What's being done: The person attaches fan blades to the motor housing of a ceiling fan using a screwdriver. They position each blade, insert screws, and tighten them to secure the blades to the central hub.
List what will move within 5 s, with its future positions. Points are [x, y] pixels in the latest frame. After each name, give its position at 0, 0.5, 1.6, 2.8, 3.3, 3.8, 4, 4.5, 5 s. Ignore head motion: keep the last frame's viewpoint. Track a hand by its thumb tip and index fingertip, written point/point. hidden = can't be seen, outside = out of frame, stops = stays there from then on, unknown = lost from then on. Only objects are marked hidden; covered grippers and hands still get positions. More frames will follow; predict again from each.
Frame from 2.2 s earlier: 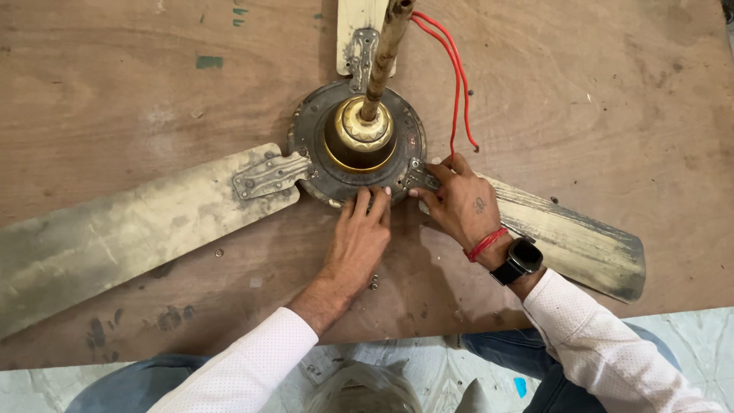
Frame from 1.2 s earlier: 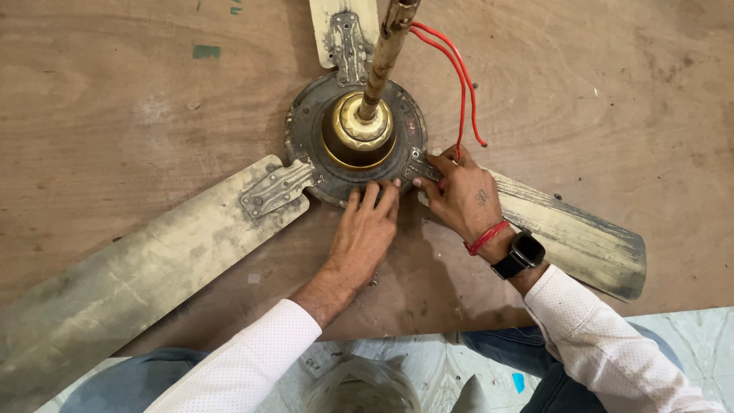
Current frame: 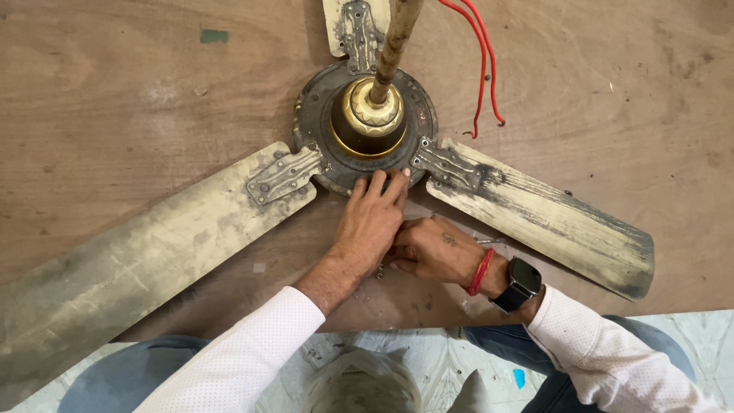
red-handled screwdriver: [482, 241] [477, 243] [471, 165] [566, 197] [516, 177] [466, 158] [462, 160] [460, 161] [458, 164]
left hand: [380, 226]/[400, 173] [381, 222]/[401, 177] [385, 217]/[406, 170] [380, 231]/[399, 183] [384, 229]/[401, 176] [380, 236]/[396, 189] [382, 234]/[398, 188] [384, 233]/[399, 192] [384, 237]/[399, 196]
right hand: [398, 266]/[390, 256] [394, 270]/[384, 263] [438, 165]/[437, 147] [446, 217]/[470, 164] [454, 169]/[462, 141] [437, 152]/[436, 139] [433, 154]/[431, 139] [431, 153]/[428, 142] [432, 158]/[427, 146]

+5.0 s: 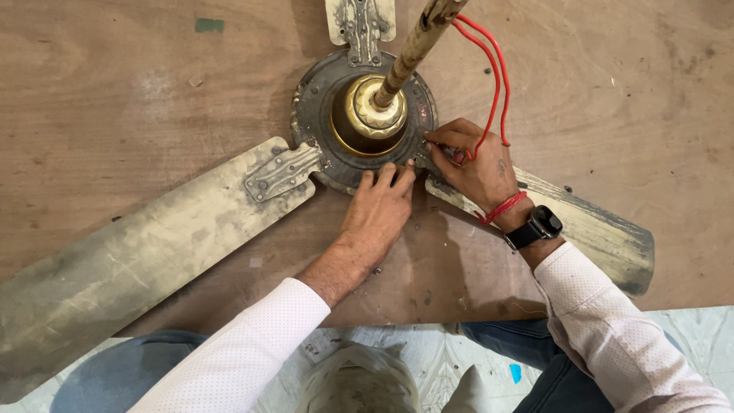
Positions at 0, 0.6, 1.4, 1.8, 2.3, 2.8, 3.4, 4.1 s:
left hand: [382, 229]/[397, 187] [384, 222]/[401, 178] [385, 223]/[401, 181] [381, 230]/[398, 184] [387, 214]/[404, 175] stops

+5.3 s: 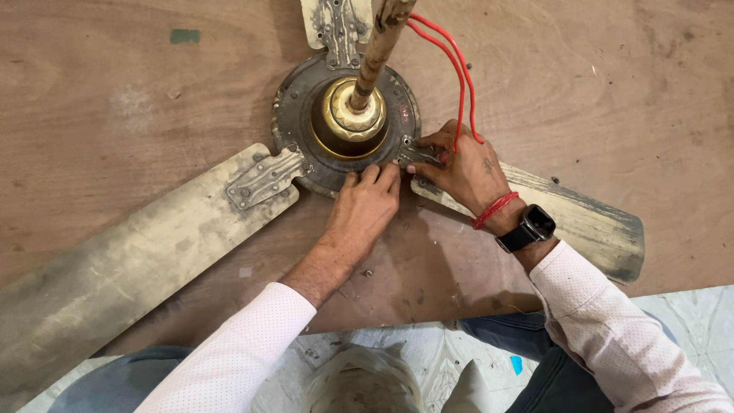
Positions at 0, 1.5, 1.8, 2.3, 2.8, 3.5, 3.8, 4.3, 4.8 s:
red-handled screwdriver: [445, 157] [444, 149] [443, 150] [443, 150] [443, 151] [441, 151] [441, 149] [457, 144] [447, 215]
right hand: [411, 170]/[419, 144] [415, 149]/[412, 134] [414, 150]/[412, 136] [415, 149]/[413, 137] [414, 150]/[410, 138] [410, 148]/[416, 139] [409, 151]/[414, 136] [418, 144]/[425, 130] [441, 217]/[417, 197]

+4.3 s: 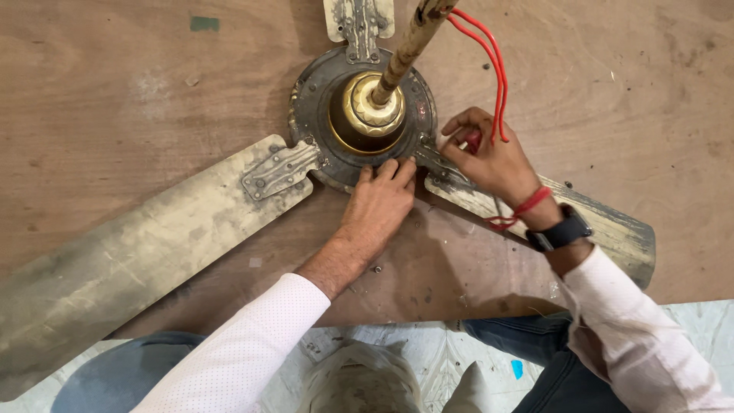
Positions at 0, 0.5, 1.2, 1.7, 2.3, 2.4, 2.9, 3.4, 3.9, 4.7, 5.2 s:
red-handled screwdriver: [475, 143] [464, 216] [471, 148] [466, 145] [467, 143] [467, 142] [462, 143] [460, 144] [460, 141] [459, 144] [465, 140]
right hand: [435, 142]/[442, 128] [458, 217]/[434, 196] [473, 151]/[490, 123] [473, 149]/[488, 129] [473, 148]/[486, 127] [471, 148]/[486, 129] [464, 150]/[471, 126] [463, 151]/[473, 121] [455, 152]/[487, 128] [464, 153]/[484, 135] [469, 150]/[499, 130]

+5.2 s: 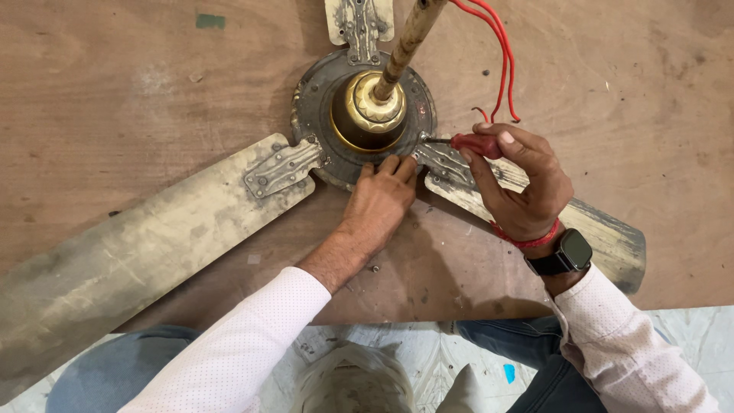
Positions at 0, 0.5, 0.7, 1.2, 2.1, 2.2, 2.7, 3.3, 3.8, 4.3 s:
red-handled screwdriver: [467, 142] [468, 146] [471, 145] [471, 143] [491, 123] [494, 123] [495, 123] [497, 116] [489, 126] [481, 126]
left hand: [389, 201]/[402, 181] [390, 203]/[404, 173] [390, 203]/[408, 170] [389, 200]/[407, 165] [386, 195]/[408, 145] [387, 193]/[408, 143] [385, 199]/[410, 144] [384, 194]/[409, 142] [393, 194]/[409, 152] [392, 197]/[406, 155]
right hand: [470, 152]/[501, 133] [462, 154]/[506, 149] [469, 155]/[511, 143] [474, 149]/[511, 135] [507, 121]/[551, 127] [514, 117]/[558, 122] [509, 113]/[560, 110] [517, 112]/[562, 105] [499, 122]/[540, 117] [497, 126]/[530, 116]

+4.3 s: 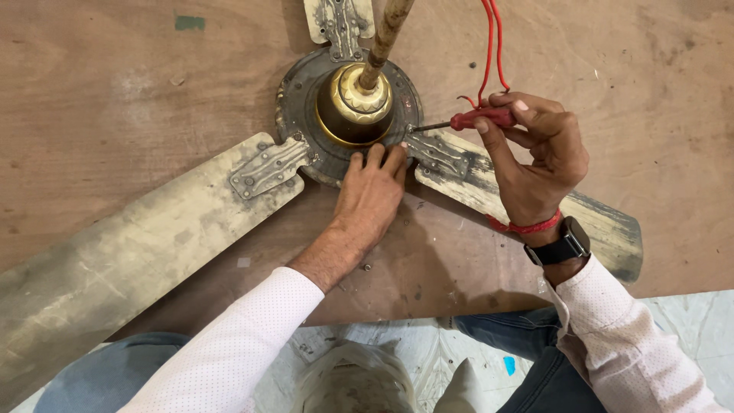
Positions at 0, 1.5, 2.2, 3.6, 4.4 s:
red-handled screwdriver: [468, 120] [465, 119] [470, 116] [460, 119] [461, 88]
right hand: [484, 120]/[516, 109] [473, 119]/[509, 105] [488, 112]/[516, 103] [465, 116]/[500, 105] [466, 81]/[497, 60]

